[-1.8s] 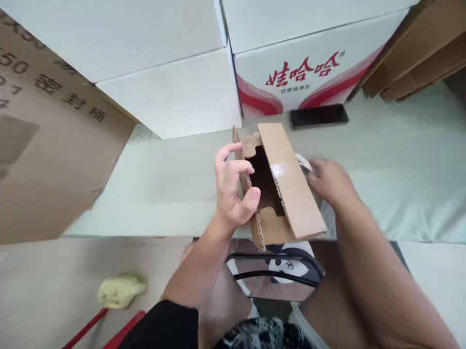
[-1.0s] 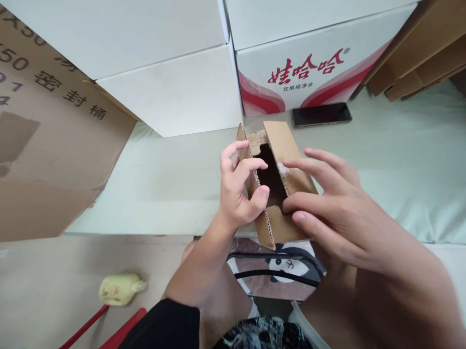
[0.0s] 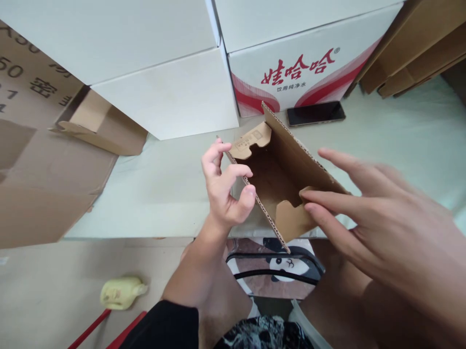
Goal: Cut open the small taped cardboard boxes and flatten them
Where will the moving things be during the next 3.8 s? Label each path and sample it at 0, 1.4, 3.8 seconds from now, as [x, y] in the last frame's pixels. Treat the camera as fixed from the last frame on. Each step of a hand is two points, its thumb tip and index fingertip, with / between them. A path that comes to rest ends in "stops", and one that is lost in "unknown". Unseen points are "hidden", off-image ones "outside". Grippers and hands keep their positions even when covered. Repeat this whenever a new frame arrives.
small brown cardboard box: [284, 179] [293, 180] [256, 168]
left hand: [253, 190]/[249, 178] [227, 176]/[249, 163] [158, 156]/[173, 175]
right hand: [314, 208]/[305, 203] [335, 179]/[326, 190] unknown

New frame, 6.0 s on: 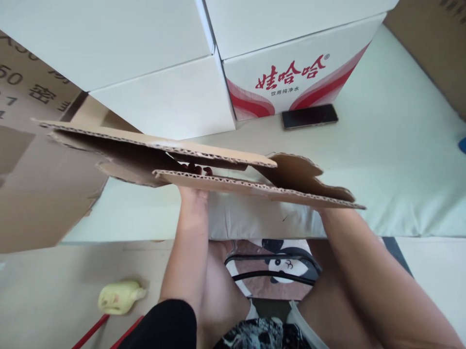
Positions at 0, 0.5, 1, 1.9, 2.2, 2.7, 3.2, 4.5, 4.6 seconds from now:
small brown cardboard box: [204, 170] [198, 170] [288, 135] outside outside [413, 20] [419, 8] [405, 27] [405, 27]

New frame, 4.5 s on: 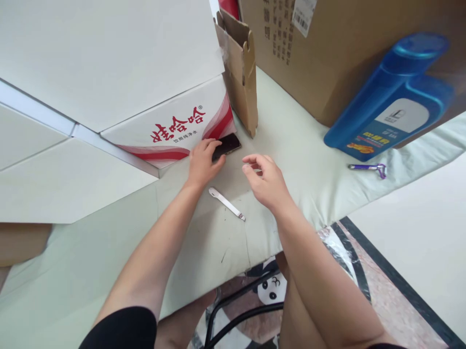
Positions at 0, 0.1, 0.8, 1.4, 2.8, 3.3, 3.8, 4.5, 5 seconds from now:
small brown cardboard box: [22, 242] [22, 242] [22, 242] [22, 242] [16, 285] [134, 278] [157, 286] [172, 244] [172, 242]
left hand: [223, 155]/[223, 143] [222, 156]/[223, 145] [119, 264]/[117, 263] [1, 323]/[14, 312] outside outside/[0, 290] [73, 260]/[65, 261] [42, 291]/[22, 264] [45, 276]/[41, 273]
right hand: [244, 166]/[241, 163] [243, 166]/[240, 163] [176, 220]/[179, 215] [97, 271]/[103, 263] outside outside outside [162, 306]/[158, 286] [169, 293]/[149, 279]

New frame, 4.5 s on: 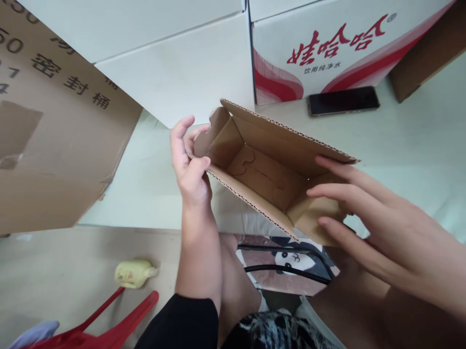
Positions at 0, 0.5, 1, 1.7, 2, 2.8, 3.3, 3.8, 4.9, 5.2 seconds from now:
small brown cardboard box: [271, 174] [270, 173] [279, 175] [276, 178] [269, 172] [276, 156] [269, 172] [259, 173] [267, 149] [253, 168]
left hand: [210, 152]/[191, 122] [198, 144]/[196, 140] [207, 161]/[215, 145] [201, 167]/[208, 151] [202, 169]/[210, 152] [229, 146]/[222, 141] [230, 146]/[214, 136] [230, 140]/[220, 138] [209, 141]/[221, 132] [199, 141]/[222, 138]
right hand: [323, 218]/[308, 200] [322, 211]/[307, 188] [331, 208]/[330, 169] [350, 209]/[323, 183] [327, 199]/[339, 148] [349, 171]/[341, 162] [304, 195]/[302, 158] [276, 232]/[288, 175] [329, 154]/[298, 154] [302, 165]/[284, 174]

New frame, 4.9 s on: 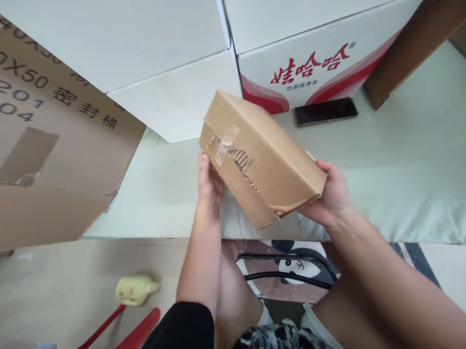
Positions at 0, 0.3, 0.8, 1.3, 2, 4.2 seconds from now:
small brown cardboard box: [258, 157] [247, 175] [244, 186] [261, 186] [295, 197] [303, 199]
white utility knife: [311, 156] [311, 156] [311, 156] [314, 166] [373, 160] [401, 150]
left hand: [204, 154]/[216, 145] [195, 154]/[217, 150] [216, 152]/[214, 152] [228, 151]/[220, 147] [264, 165]/[276, 159] [262, 168]/[267, 151]
right hand: [311, 160]/[286, 161] [290, 170]/[275, 179] [276, 189]/[266, 183] [315, 172]/[312, 162] [361, 152]/[363, 148] [345, 154]/[341, 138]

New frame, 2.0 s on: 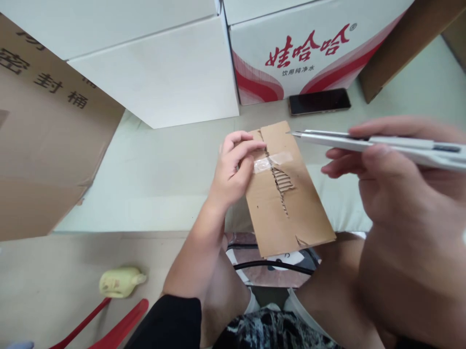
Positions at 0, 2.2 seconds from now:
white utility knife: [379, 145] [393, 142]
left hand: [254, 155]/[267, 150] [252, 159]/[258, 140]
right hand: [359, 140]/[362, 136] [337, 146]/[334, 129]

